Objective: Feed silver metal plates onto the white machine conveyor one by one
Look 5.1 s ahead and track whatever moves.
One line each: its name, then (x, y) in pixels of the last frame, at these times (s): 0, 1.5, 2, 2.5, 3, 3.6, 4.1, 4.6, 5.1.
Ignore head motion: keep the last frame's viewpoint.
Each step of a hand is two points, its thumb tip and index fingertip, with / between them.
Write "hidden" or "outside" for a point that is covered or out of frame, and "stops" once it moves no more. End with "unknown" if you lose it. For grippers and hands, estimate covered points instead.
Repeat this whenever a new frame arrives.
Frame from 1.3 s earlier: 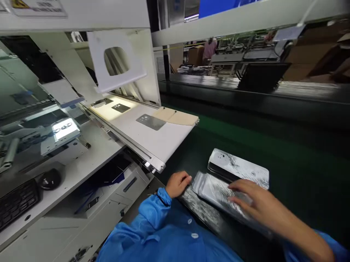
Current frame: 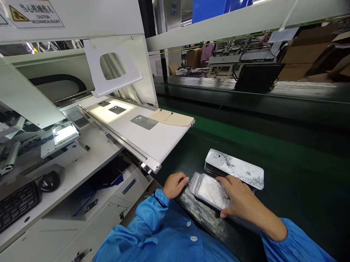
silver metal plate: (235, 168) (235, 168) (235, 168) (235, 168) (231, 167) (240, 161) (226, 164) (150, 127) (146, 128)
bunch of silver plates: (216, 194) (219, 204) (179, 167) (180, 171) (184, 174) (184, 174) (184, 174) (186, 181) (184, 179)
left hand: (188, 177)/(186, 184) (195, 206)/(194, 186) (182, 177)/(189, 166) (182, 179)/(186, 170) (185, 183)/(189, 173) (185, 182)/(189, 173) (186, 184)/(191, 176) (184, 184)/(190, 179) (182, 186)/(192, 178)
right hand: (225, 210)/(215, 181) (216, 197)/(218, 190) (209, 175)/(204, 167) (237, 174)/(235, 167) (238, 176)/(233, 169) (254, 166)/(248, 165) (244, 169)/(239, 163) (169, 131)/(160, 128) (154, 147)/(157, 136)

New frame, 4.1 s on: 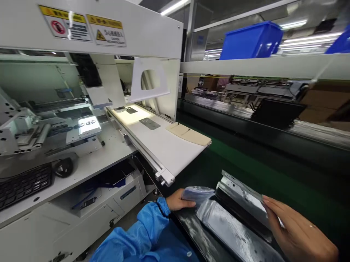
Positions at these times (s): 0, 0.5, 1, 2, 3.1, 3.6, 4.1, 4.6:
silver metal plate: (247, 196) (172, 140) (167, 139) (166, 135) (161, 134) stops
bunch of silver plates: (197, 195) (203, 204) (201, 203) (199, 201) (194, 189) (196, 189) (198, 185) (201, 182)
left hand: (196, 206)/(200, 199) (194, 206)/(199, 201) (193, 208)/(201, 201) (193, 207)/(200, 203) (193, 203)/(196, 194) (197, 203)/(198, 189) (200, 197)/(201, 184) (197, 191)/(201, 186)
right hand: (265, 206)/(261, 199) (188, 147)/(179, 142) (169, 159)/(172, 148) (169, 150)/(172, 143) (206, 180)/(199, 180) (208, 176)/(204, 180) (209, 172)/(206, 175) (203, 174)/(203, 170)

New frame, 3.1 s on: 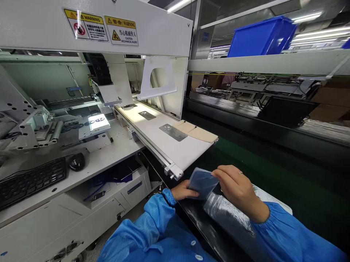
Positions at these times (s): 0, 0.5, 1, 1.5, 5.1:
bunch of silver plates: (203, 183) (205, 184) (207, 180) (210, 177) (224, 189)
left hand: (202, 197)/(205, 190) (206, 197)/(206, 184) (209, 192)/(209, 180) (206, 185)/(208, 182) (226, 199)/(218, 199)
right hand: (217, 175)/(209, 175) (218, 171)/(214, 175) (220, 168)/(217, 170) (213, 169)/(212, 166) outside/(284, 260)

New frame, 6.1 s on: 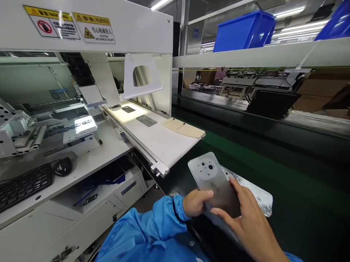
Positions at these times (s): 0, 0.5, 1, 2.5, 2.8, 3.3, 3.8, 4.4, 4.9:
bunch of silver plates: (215, 186) (209, 185) (188, 188) (184, 189) (185, 188) (194, 191) (216, 190) (216, 187) (219, 186)
silver metal plate: hidden (220, 184) (181, 147) (161, 129) (159, 128) (164, 129) stops
left hand: (215, 192)/(230, 192) (215, 186)/(215, 175) (188, 181)/(197, 190) (186, 182)/(187, 183) (186, 186)/(188, 186) (193, 191)/(198, 185) (209, 186)/(209, 182) (212, 182)/(213, 179) (208, 177)/(212, 180)
right hand: (213, 205)/(225, 178) (226, 196)/(227, 200) (193, 145)/(194, 149) (156, 148)/(164, 137) (162, 149)/(168, 137) (215, 177)/(214, 175) (230, 183)/(228, 183) (229, 184)/(227, 177) (231, 182)/(230, 175)

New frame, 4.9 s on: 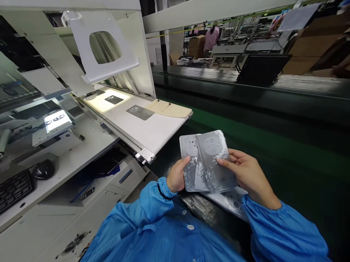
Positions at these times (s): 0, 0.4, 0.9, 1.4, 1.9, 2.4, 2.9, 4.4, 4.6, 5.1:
bunch of silver plates: (206, 162) (207, 163) (207, 167) (231, 152) (230, 161) (233, 160) (227, 161) stops
left hand: (193, 156)/(199, 158) (191, 153)/(200, 158) (207, 163)/(213, 162) (219, 166)/(205, 137) (210, 171)/(220, 154) (209, 165)/(228, 148) (199, 190)/(196, 186) (212, 199)/(204, 191) stops
right hand: (217, 157)/(217, 149) (218, 157)/(218, 150) (209, 164)/(213, 145) (235, 169)/(235, 153) (243, 177)/(239, 162) (244, 177)/(241, 160) (220, 194)/(218, 178) (212, 187)/(215, 177) (211, 186)/(211, 176) (211, 187)/(211, 176)

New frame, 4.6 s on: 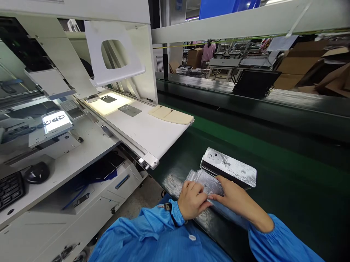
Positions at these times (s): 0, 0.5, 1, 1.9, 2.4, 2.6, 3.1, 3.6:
bunch of silver plates: (214, 192) (214, 192) (214, 192) (214, 192) (214, 192) (216, 189) (220, 197) (182, 170)
left hand: (213, 204)/(204, 198) (212, 204)/(204, 198) (213, 204)/(204, 198) (212, 203)/(204, 197) (213, 204)/(203, 196) (213, 205)/(204, 196) (212, 214)/(197, 184) (181, 175)/(183, 170)
right hand: (213, 194)/(212, 183) (212, 194)/(212, 183) (211, 194)/(211, 180) (208, 186)/(211, 181) (208, 185)/(211, 176) (207, 184)/(211, 176) (209, 180)/(212, 185) (229, 172)/(227, 164)

